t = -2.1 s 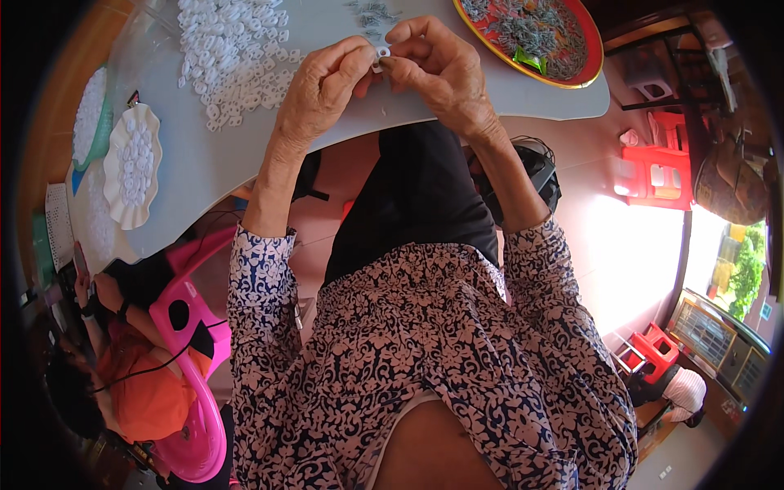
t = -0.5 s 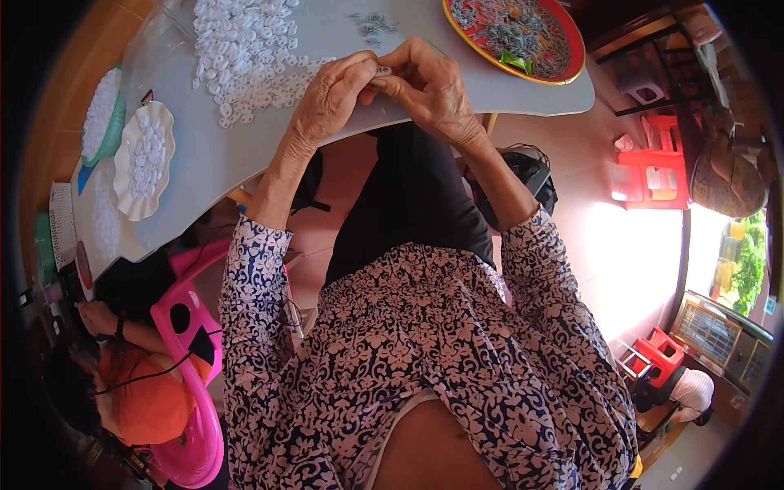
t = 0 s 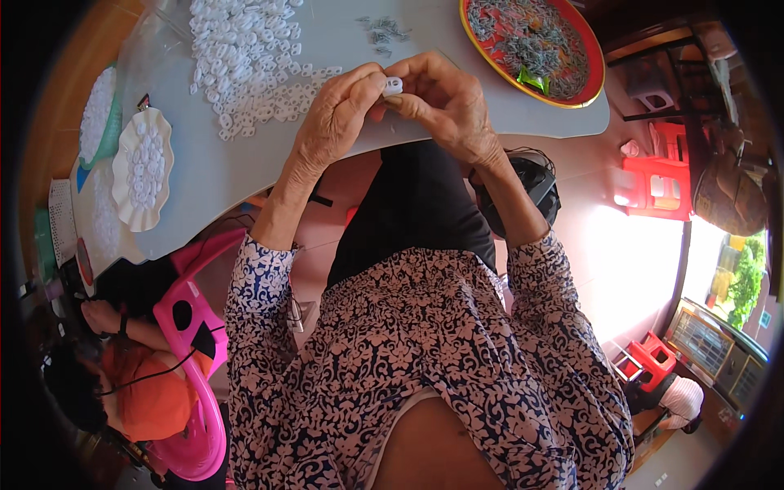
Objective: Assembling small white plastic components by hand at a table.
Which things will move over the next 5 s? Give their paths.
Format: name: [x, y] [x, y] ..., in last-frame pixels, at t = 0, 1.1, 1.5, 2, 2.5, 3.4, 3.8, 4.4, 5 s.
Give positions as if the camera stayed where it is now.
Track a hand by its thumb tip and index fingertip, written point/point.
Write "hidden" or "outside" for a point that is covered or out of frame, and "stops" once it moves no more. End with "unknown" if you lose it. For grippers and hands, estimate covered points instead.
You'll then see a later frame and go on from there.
white oval plastic base: hidden hidden hidden hidden hidden [319, 45] [336, 45] [337, 47] [334, 52]
left hand: [380, 75]/[376, 98] [372, 91]/[375, 104] [391, 95]/[391, 107] [394, 96]/[394, 105] [395, 98]/[395, 106] [388, 96]/[386, 104] [385, 96]/[385, 105] [384, 95]/[384, 103] [378, 90]/[378, 98]
right hand: [392, 96]/[391, 77] outside [250, 64]/[229, 50] [285, 64]/[272, 52] [275, 13]/outside [320, 29]/[314, 26] [342, 44]/[335, 35] [344, 44]/[343, 37] [345, 47]/[345, 43]

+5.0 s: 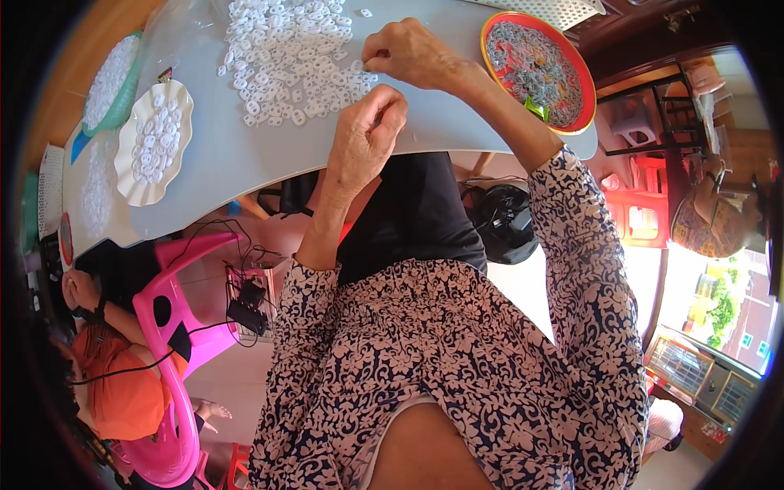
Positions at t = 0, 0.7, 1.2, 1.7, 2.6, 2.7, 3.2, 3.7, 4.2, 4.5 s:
white oval plastic base: [360, 65] [375, 62] [396, 76] [400, 87] [410, 94] [411, 97] [408, 102] stops
left hand: [403, 106]/[401, 114] [393, 97]/[393, 104] [396, 85]/[393, 86] [396, 91]/[395, 92] [406, 87]/[412, 93] [405, 90]/[410, 97] [404, 102]/[406, 108] stops
right hand: [371, 62]/[370, 58] [382, 58]/[384, 65] [407, 74]/[397, 85] [411, 77]/[398, 83] [421, 83]/[408, 89] [418, 85]/[407, 92] [446, 47]/[442, 40] [434, 58]/[433, 56] [440, 66]/[438, 61] [424, 85]/[418, 86]

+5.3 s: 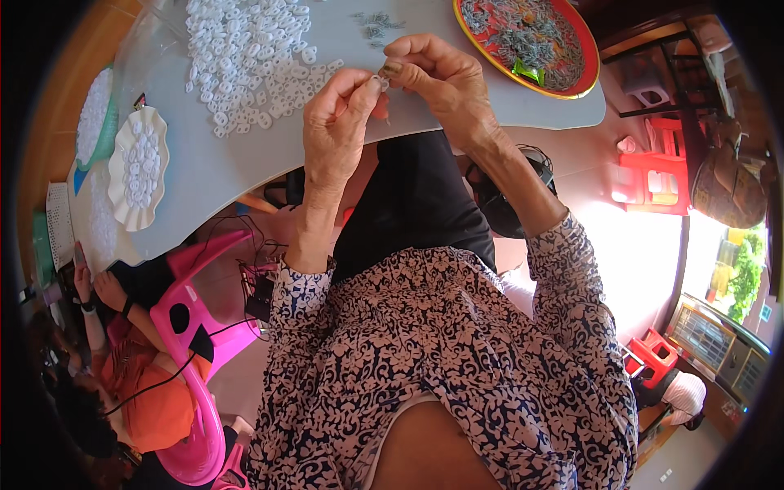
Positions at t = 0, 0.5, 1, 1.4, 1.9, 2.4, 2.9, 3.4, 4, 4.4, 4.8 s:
white oval plastic base: [381, 82] [388, 85] [398, 88] [391, 84] [398, 83] [397, 70] [389, 81] [392, 80] [383, 88] [382, 92] [387, 84]
small metal spring: [383, 73] [390, 75] [399, 85] hidden hidden hidden hidden hidden hidden hidden hidden
white oval plastic cap: hidden hidden hidden hidden hidden hidden hidden [363, 43] [379, 71] [380, 74] [391, 70]
left hand: [376, 82]/[383, 87] [382, 83]/[386, 85] [395, 85]/[404, 90] [387, 84]/[393, 85] [399, 85]/[405, 87] [338, 68]/[332, 65] [314, 58]/[303, 50] [353, 52]/[354, 54] [369, 65]/[375, 74] [374, 70]/[368, 85] [384, 70]/[382, 87]
right hand: [393, 68]/[388, 56] [400, 69]/[392, 67] [399, 75]/[397, 81] [402, 67]/[398, 77] [400, 73]/[398, 80] [401, 69]/[397, 73] [398, 78]/[392, 77] [398, 75]/[390, 67] [393, 84]/[387, 57] [393, 87]/[381, 65] [397, 78]/[389, 61]

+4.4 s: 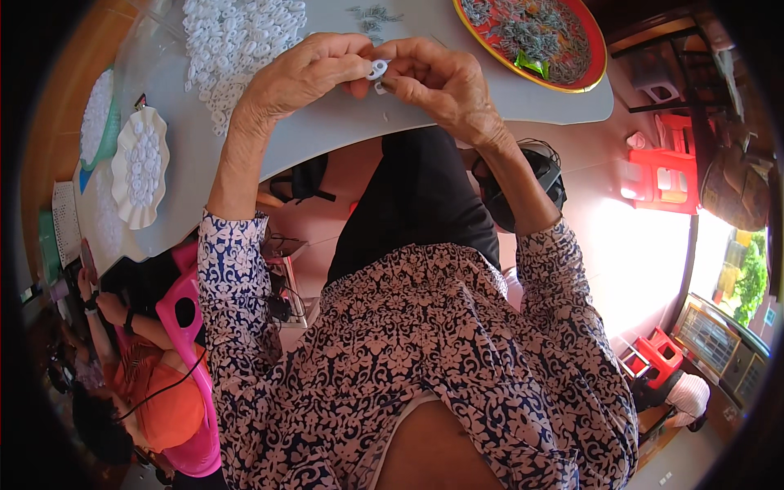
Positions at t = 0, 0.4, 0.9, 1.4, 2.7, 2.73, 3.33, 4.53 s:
left hand: [371, 65]/[366, 79] [380, 64]/[380, 81] [378, 63]/[381, 76] [379, 71]/[383, 82] [361, 84]/[372, 101] [364, 82]/[375, 100] [377, 82]/[388, 95] [375, 83]/[378, 96]
right hand: [391, 81]/[378, 59] [395, 72]/[387, 55] [379, 93]/[384, 61] [383, 92]/[391, 72] outside outside [312, 64]/[312, 54] [332, 31]/[329, 29]

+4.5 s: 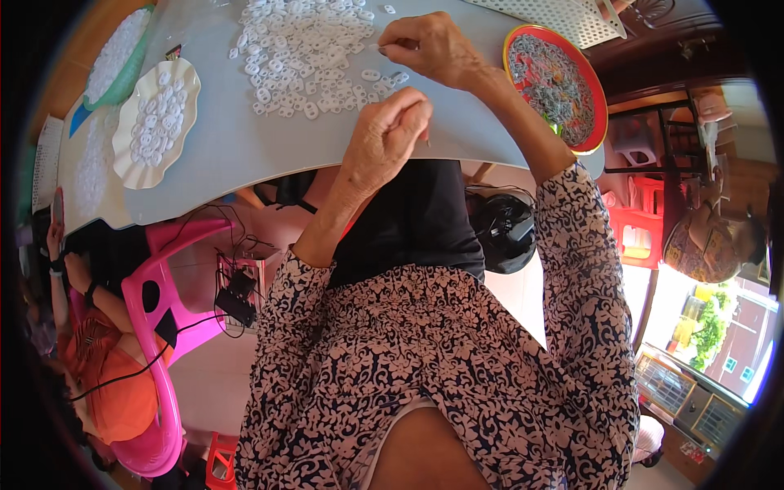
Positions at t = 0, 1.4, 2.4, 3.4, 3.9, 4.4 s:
white oval plastic base: [376, 48] [410, 97] [416, 102] [432, 100] stops
left hand: [425, 108]/[421, 120] [409, 100]/[414, 105] [417, 103]/[414, 115] [431, 105]/[433, 110] stops
right hand: [388, 50]/[384, 47] [438, 68]/[434, 62] [439, 68]/[433, 66] [446, 86]/[436, 74] [443, 90]/[438, 72] [445, 93]/[435, 92]

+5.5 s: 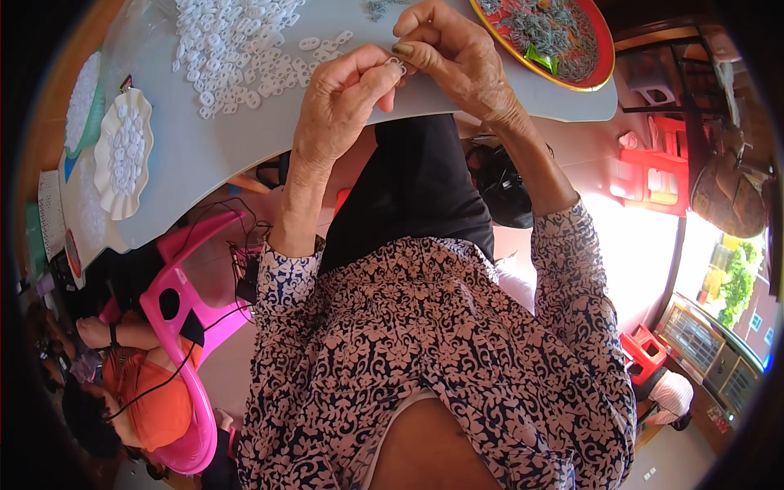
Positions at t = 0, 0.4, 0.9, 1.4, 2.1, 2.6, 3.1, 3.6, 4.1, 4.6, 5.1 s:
white oval plastic base: [396, 66] [397, 63] [390, 61] [394, 55] [387, 49] [398, 44] [401, 45] [405, 38] [408, 28] stops
white oval plastic cap: hidden hidden hidden hidden hidden hidden [342, 14] [377, 30] [391, 30] [397, 33] [390, 17]
left hand: [396, 67]/[397, 83] [397, 65]/[395, 82] [391, 64]/[392, 80] [392, 58]/[393, 68] [390, 56]/[393, 64] [297, 47]/[307, 27] [336, 24]/[334, 18] [371, 25]/[381, 32] [378, 24]/[390, 29] [383, 28]/[394, 33] [380, 21]/[388, 31]
right hand: [401, 50]/[400, 34] [395, 52]/[391, 21] [403, 50]/[396, 59] [401, 42]/[396, 52] [398, 50]/[391, 54] [403, 44]/[399, 45] [407, 43]/[402, 44] [415, 33]/[405, 36] [415, 35]/[404, 31] [416, 32]/[407, 25] [414, 36]/[408, 19]

